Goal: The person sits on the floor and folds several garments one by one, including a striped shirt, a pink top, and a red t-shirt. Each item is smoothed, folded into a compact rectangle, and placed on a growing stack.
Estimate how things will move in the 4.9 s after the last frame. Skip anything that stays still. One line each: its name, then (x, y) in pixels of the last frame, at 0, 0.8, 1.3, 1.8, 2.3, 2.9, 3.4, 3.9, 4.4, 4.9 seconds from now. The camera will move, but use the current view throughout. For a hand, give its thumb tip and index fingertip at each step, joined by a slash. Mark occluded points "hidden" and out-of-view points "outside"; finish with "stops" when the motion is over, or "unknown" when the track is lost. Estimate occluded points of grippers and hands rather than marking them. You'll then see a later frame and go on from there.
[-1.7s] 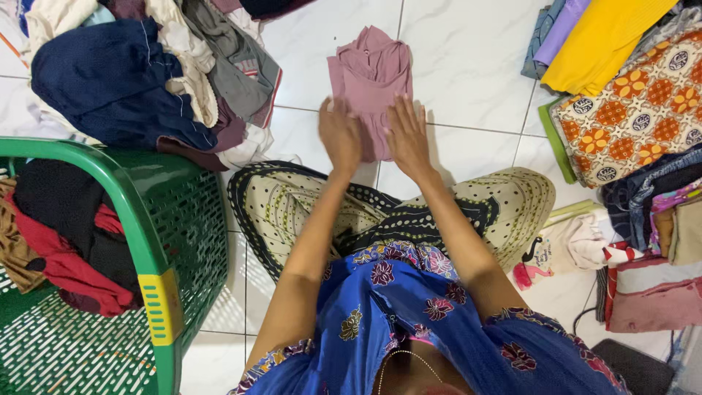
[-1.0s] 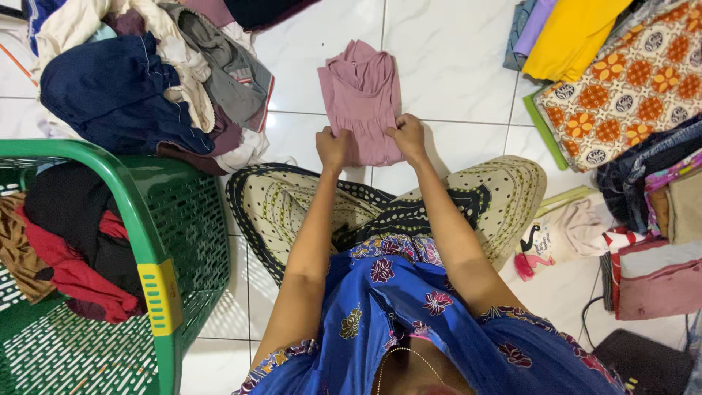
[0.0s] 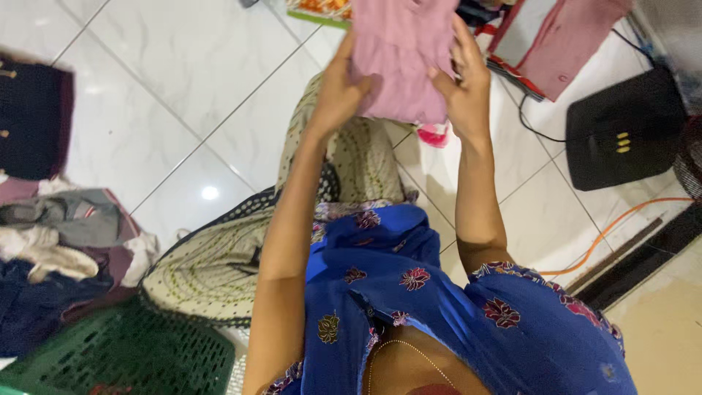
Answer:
pink top: (404, 55) (461, 85) (461, 60) (439, 68) stops
red t-shirt: outside outside outside outside outside outside (182, 387) (179, 387) outside (7, 371)
left hand: (369, 82)/(353, 22) (430, 106)/(431, 77) (436, 108)/(438, 77) (437, 93)/(433, 62) (204, 138)/(148, 122) outside (195, 393)/outside outside outside outside
right hand: (428, 79)/(454, 20) (469, 128)/(489, 100) (446, 82)/(463, 58) (439, 64)/(462, 40) (186, 121)/(152, 79) outside outside (155, 376)/(132, 389) outside outside

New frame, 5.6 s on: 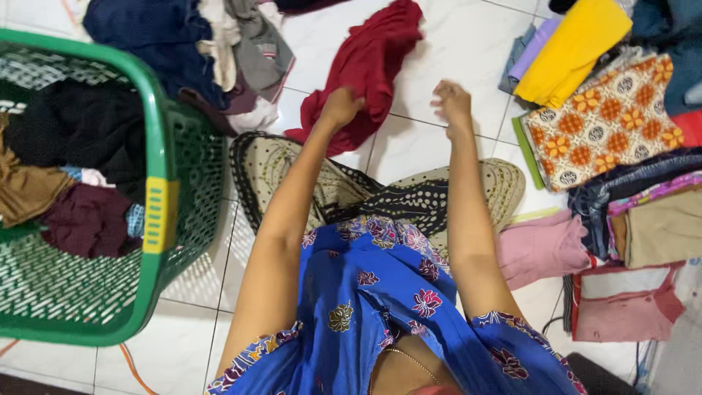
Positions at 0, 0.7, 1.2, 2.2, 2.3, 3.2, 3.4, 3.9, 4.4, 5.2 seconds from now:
red t-shirt: (360, 79) (364, 73) (375, 68) (356, 99) (356, 99) (383, 116) (388, 113) (391, 105) (378, 124) (385, 140)
left hand: (365, 96)/(358, 94) (372, 77)/(357, 43) (404, 126)/(407, 108) (384, 122)/(389, 128) (386, 125)/(390, 128) (312, 69)/(326, 65) (332, 76)/(344, 46) (398, 118)/(412, 87) (359, 110)/(357, 98) (342, 160)/(362, 141)
right hand: (441, 87)/(439, 82) (422, 59)/(420, 63) (441, 72)/(446, 68) (393, 128)/(399, 125) (394, 129)/(398, 128) (470, 120)/(464, 117) (453, 124)/(469, 100) (417, 108)/(457, 70) (406, 101)/(405, 103) (435, 124)/(433, 104)

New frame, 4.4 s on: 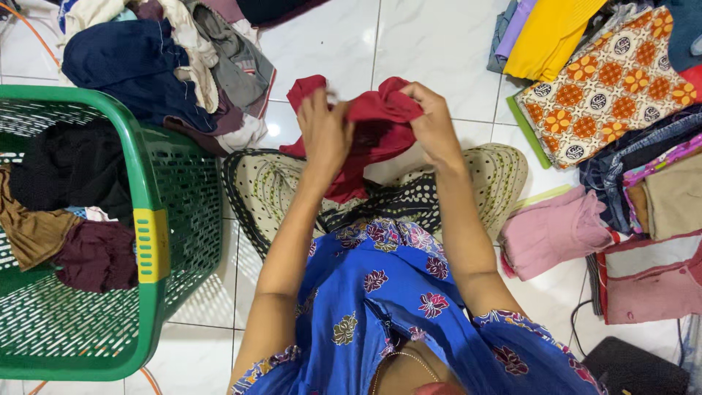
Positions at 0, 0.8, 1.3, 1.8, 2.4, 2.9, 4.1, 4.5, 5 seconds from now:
red t-shirt: (367, 129) (376, 146) (361, 134) (366, 121) (473, 108) (398, 97) (376, 128) (379, 139) (372, 129)
left hand: (347, 118)/(343, 107) (337, 172)/(353, 150) (330, 133)/(365, 115) (341, 151)/(340, 93) (307, 115)/(310, 105) (336, 91)/(345, 68) (344, 117)/(350, 111) (352, 132)/(378, 115) (368, 140)/(380, 111)
right hand: (394, 99)/(393, 102) (425, 120)/(420, 100) (391, 138)/(392, 124) (451, 104)/(452, 107) (649, 88)/(676, 86) (566, 62)/(606, 36) (410, 120)/(399, 107) (399, 108)/(399, 93) (393, 138)/(385, 127)

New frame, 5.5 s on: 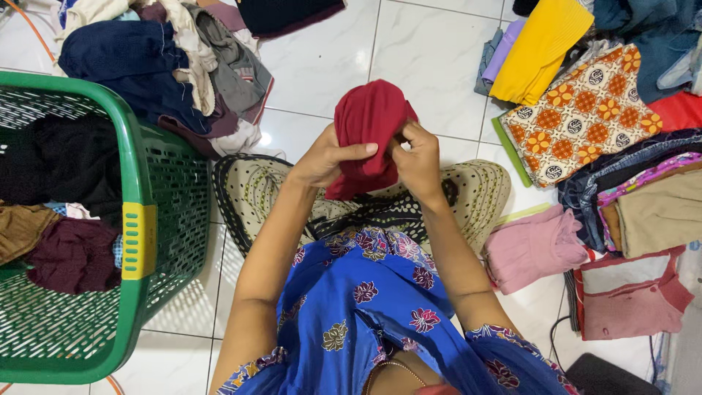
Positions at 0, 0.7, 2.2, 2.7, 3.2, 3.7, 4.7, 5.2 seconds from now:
red t-shirt: (372, 134) (366, 143) (368, 143) (359, 135) (374, 123) (377, 91) (339, 134) (343, 125)
left hand: (370, 149)/(377, 119) (357, 156)/(369, 121) (343, 107)/(356, 110) (343, 132)/(355, 101) (332, 152)/(323, 140) (359, 139)/(362, 134) (362, 147)/(341, 115) (297, 94)/(310, 92)
right hand: (387, 135)/(381, 126) (403, 137)/(405, 121) (440, 128)/(439, 111) (430, 115)/(446, 102) (445, 102)/(446, 101) (434, 76)/(462, 39) (364, 114)/(361, 120) (396, 124)/(403, 109)

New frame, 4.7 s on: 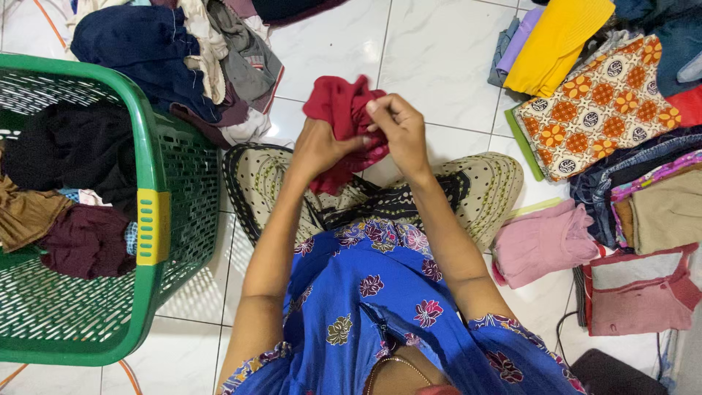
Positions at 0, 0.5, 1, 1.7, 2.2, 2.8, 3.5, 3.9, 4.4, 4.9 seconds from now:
red t-shirt: (346, 126) (348, 117) (355, 115) (378, 118) (419, 114) (402, 106) (340, 114) (336, 98) stops
left hand: (368, 140)/(347, 107) (302, 85)/(315, 83) (340, 92)/(351, 90) (388, 151)/(362, 150) (343, 167)/(334, 163) (340, 112)/(329, 111) (269, 186)/(268, 183) (302, 102)/(301, 101) (303, 106)/(298, 107) (312, 91)/(320, 74)
right hand: (371, 106)/(367, 112) (404, 117)/(411, 101) (375, 131)/(374, 121) (422, 104)/(415, 105) (534, 38)/(526, 51) (519, 17)/(505, 22) (460, 85)/(460, 86) (348, 108)/(349, 104) (338, 125)/(338, 121) (395, 59)/(389, 58)

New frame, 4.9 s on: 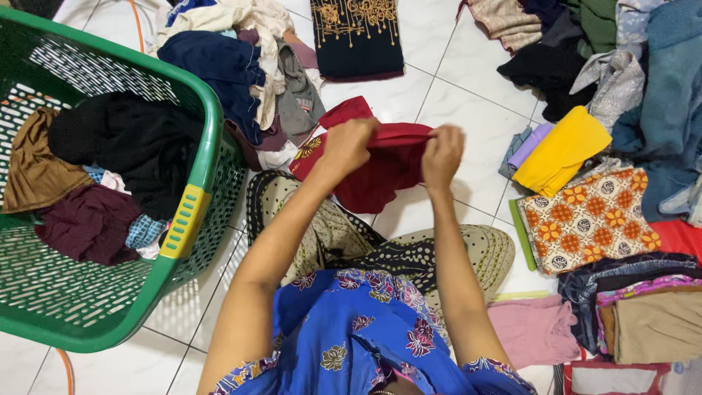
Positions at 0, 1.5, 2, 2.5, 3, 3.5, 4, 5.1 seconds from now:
red t-shirt: (378, 159) (462, 87) (437, 133) (408, 152) (402, 153) (427, 113) (462, 96) (447, 147)
right hand: (436, 139)/(431, 137) outside (533, 208)/(537, 188) (479, 172)/(478, 173) (472, 156)/(476, 157) (580, 130)/(590, 129) (594, 162)/(614, 137) (391, 218)/(390, 206)

